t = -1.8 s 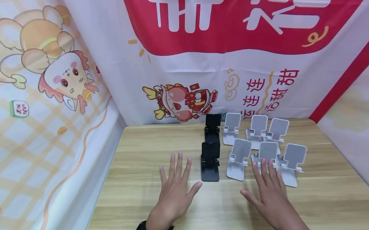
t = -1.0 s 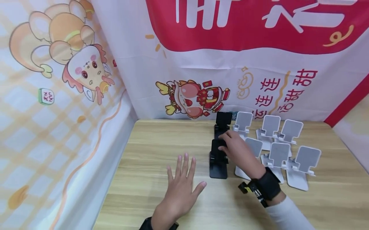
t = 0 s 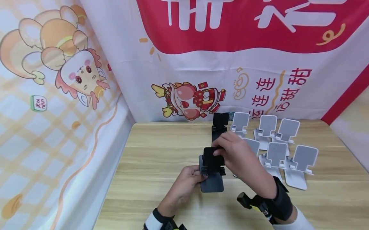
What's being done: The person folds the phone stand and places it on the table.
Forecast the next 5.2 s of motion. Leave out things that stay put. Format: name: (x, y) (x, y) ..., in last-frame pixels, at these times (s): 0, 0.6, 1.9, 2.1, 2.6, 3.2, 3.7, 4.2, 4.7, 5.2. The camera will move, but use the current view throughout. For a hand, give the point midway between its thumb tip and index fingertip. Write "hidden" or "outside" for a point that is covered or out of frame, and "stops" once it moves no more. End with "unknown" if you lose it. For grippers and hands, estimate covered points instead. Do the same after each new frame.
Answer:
black folding phone stand: (212, 169) (213, 164) (209, 165) (209, 165) (201, 152) (200, 155) (202, 158) (203, 158) (202, 158) (199, 157)
left hand: (205, 170) (206, 169) (203, 163) (203, 162) (196, 152) (192, 152) (192, 154) (194, 152) (191, 150) (193, 153)
right hand: (210, 149) (208, 148) (208, 145) (208, 149) (196, 166) (207, 148) (206, 153) (206, 154) (206, 157) (200, 161)

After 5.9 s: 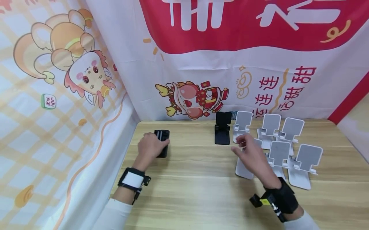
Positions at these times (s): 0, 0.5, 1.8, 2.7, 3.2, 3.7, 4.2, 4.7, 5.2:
black folding phone stand: (163, 142) (148, 142) (142, 147) stops
white folding phone stand: (245, 165) (246, 158) (242, 159) (227, 162) (223, 158) (222, 157) stops
left hand: (161, 141) (146, 142) (187, 145) (216, 168) (214, 165) stops
right hand: (230, 144) (244, 141) (240, 139) (221, 137) (217, 140) stops

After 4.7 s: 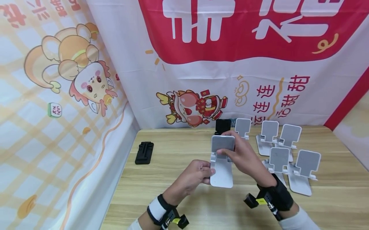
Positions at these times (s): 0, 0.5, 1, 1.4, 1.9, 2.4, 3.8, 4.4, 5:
white folding phone stand: (222, 161) (222, 162) (223, 162) (222, 162) (220, 164) (220, 165) (215, 166) (214, 165) (211, 162)
left hand: (212, 168) (213, 169) (214, 169) (213, 169) (213, 170) (212, 170) (208, 166) (209, 166) (206, 162)
right hand: (216, 144) (216, 144) (217, 144) (216, 141) (214, 145) (215, 145) (210, 152) (210, 156) (208, 159)

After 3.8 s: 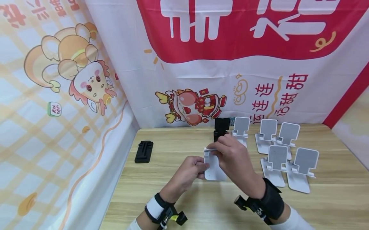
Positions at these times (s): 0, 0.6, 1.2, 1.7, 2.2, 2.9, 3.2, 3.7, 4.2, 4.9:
white folding phone stand: (213, 164) (212, 163) (209, 160) (208, 158) (206, 155) (205, 152) (205, 151) (205, 151) (201, 150) (204, 155)
left hand: (207, 164) (208, 164) (205, 161) (202, 158) (199, 157) (198, 154) (198, 153) (196, 152) (193, 151) (195, 154)
right hand: (208, 150) (208, 154) (206, 157) (204, 159) (201, 161) (200, 162) (200, 163) (198, 165) (200, 159) (207, 149)

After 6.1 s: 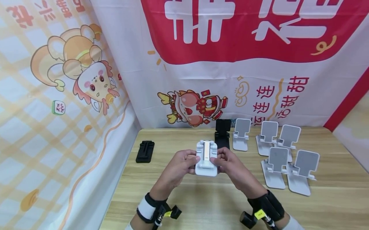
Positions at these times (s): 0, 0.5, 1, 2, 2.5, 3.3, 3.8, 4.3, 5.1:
white folding phone stand: (206, 158) (206, 158) (207, 158) (166, 146) (166, 150) (167, 148) (163, 152) stops
white folding phone stand: (276, 167) (276, 167) (276, 167) (276, 167) (274, 168) (273, 168) (252, 158) (234, 165) (227, 160)
left hand: (197, 155) (203, 159) (204, 165) (164, 153) (164, 157) (166, 152) (200, 150) (221, 166) (218, 165)
right hand: (209, 154) (209, 158) (206, 161) (270, 144) (271, 151) (270, 150) (255, 141) (236, 145) (227, 144)

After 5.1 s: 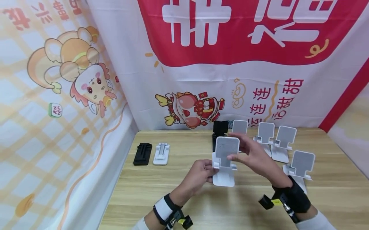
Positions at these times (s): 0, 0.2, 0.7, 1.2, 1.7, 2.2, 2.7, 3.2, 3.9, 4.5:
white folding phone stand: (225, 162) (226, 162) (226, 164) (227, 166) (223, 167) (219, 169) (210, 155) (211, 160) stops
left hand: (216, 166) (217, 167) (217, 169) (219, 170) (217, 170) (212, 167) (203, 155) (203, 158) (203, 158) (203, 154)
right hand: (225, 145) (221, 149) (220, 150) (221, 150) (222, 149) (218, 154) (207, 171) (210, 164) (216, 157) (217, 160)

